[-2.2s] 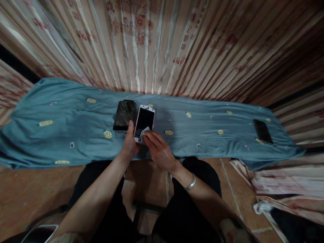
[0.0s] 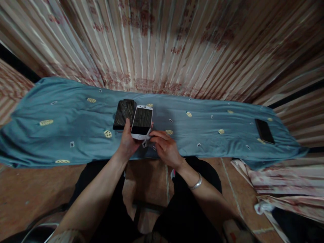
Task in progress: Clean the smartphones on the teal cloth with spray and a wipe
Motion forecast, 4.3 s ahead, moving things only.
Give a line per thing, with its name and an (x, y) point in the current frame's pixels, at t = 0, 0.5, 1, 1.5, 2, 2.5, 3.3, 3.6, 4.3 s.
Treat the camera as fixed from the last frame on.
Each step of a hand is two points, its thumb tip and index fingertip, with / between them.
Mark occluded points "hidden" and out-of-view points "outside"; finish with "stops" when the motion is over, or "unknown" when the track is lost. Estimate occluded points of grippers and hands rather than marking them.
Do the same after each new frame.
white smartphone: (142, 122) (147, 125) (154, 134) (152, 131) (153, 134) (150, 133) (146, 131) (142, 127) (143, 126)
small white wipe: (147, 138) (151, 132) (153, 121) (159, 119) (155, 119) (151, 121) (141, 118) (150, 117) (150, 119)
left hand: (128, 118)/(148, 119) (136, 118)/(151, 120) (147, 126)/(158, 123) (144, 125)/(156, 124) (144, 124)/(158, 125) unknown
right hand: (156, 140)/(146, 143) (157, 136)/(148, 129) (158, 130)/(152, 118) (162, 125)/(159, 113) (161, 127)/(152, 114) (157, 129)/(148, 120) (148, 127)/(139, 116) (153, 123)/(148, 111) (152, 126)/(148, 115)

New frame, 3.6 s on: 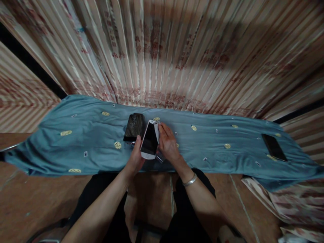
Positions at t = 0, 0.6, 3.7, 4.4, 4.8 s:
white smartphone: (150, 140) (151, 139) (164, 144) (162, 142) (158, 139)
small white wipe: (157, 130) (158, 132) (167, 129) (165, 132) (164, 132)
left hand: (141, 135)/(155, 133) (145, 134)/(154, 131) (160, 138)/(166, 144) (156, 134)/(165, 137) (151, 134)/(162, 132)
right hand: (160, 136)/(156, 124) (159, 139)/(156, 128) (169, 140)/(165, 125) (169, 142)/(166, 128) (168, 142)/(164, 128)

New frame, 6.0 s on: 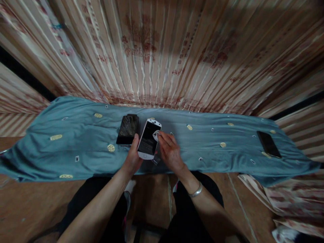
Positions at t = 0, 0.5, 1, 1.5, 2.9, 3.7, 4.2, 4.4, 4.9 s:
white smartphone: (149, 139) (148, 139) (150, 140) (152, 141) (156, 144) (153, 140) (149, 136) (147, 135) (146, 134)
small white wipe: (156, 136) (152, 140) (152, 141) (151, 142) (150, 143) (144, 149) stops
left hand: (138, 134)/(152, 133) (137, 132)/(152, 134) (139, 134)/(153, 133) (143, 133)/(156, 135) (149, 134)/(158, 138) (142, 132)/(153, 139) unknown
right hand: (162, 144)/(154, 133) (157, 148)/(149, 138) (159, 148)/(150, 139) (159, 149)/(149, 140) (156, 150)/(147, 141) (149, 157)/(140, 150) stops

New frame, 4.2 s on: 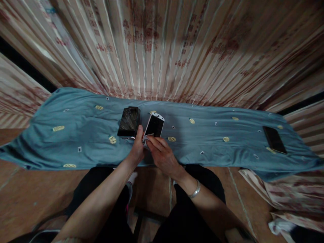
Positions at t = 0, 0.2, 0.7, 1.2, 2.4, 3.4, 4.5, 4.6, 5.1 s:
small white wipe: (146, 140) (146, 140) (146, 140) (144, 142) (150, 138) (160, 129) (147, 141) (146, 141) (144, 140)
right hand: (151, 149)/(142, 141) (151, 149)/(142, 141) (151, 149)/(143, 142) (150, 151)/(142, 143) (155, 145)/(146, 138) (165, 137)/(157, 128) (152, 146)/(145, 142) (150, 146)/(143, 142) (147, 146)/(141, 141)

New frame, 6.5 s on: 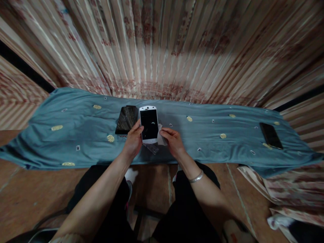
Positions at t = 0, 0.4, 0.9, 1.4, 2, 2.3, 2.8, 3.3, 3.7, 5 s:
white smartphone: (149, 124) (148, 127) (155, 132) (159, 138) (157, 138) (158, 139) (156, 141) (155, 142) (153, 141) (157, 136)
small white wipe: (161, 136) (159, 138) (160, 130) (160, 122) (162, 122) (162, 122) (160, 122) (156, 125) (152, 128) (160, 115)
left hand: (146, 124)/(145, 118) (154, 128)/(150, 121) (162, 137)/(159, 128) (164, 140)/(165, 135) (158, 136)/(160, 139) (160, 137)/(161, 141) (158, 138)/(160, 142) (157, 138)/(157, 143) (155, 136)/(157, 139) (160, 126)/(162, 129)
right hand: (158, 132)/(159, 130) (155, 133)/(156, 132) (158, 132)/(155, 126) (163, 131)/(157, 119) (165, 131)/(159, 119) (165, 131)/(159, 120) (163, 131)/(157, 120) (160, 133)/(152, 123) (157, 136)/(148, 127) (162, 125)/(156, 113)

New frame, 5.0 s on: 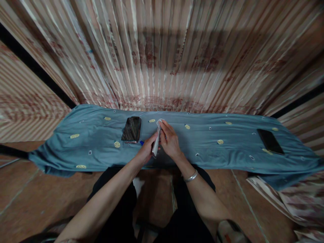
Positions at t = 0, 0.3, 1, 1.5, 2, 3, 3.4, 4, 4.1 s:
white smartphone: (157, 140) (156, 141) (154, 141) (153, 142) (150, 139) (151, 139) (152, 140) (156, 143) (156, 143)
small white wipe: (159, 123) (158, 125) (159, 129) (158, 127) (156, 131) (157, 131) (157, 130) (160, 127) (159, 127)
right hand: (161, 132)/(156, 121) (160, 133)/(155, 123) (162, 135)/(156, 126) (160, 136)/(155, 127) (159, 138)/(153, 131) (160, 137)/(154, 130) (161, 137)/(155, 130) (162, 136)/(157, 126) (161, 136)/(156, 127)

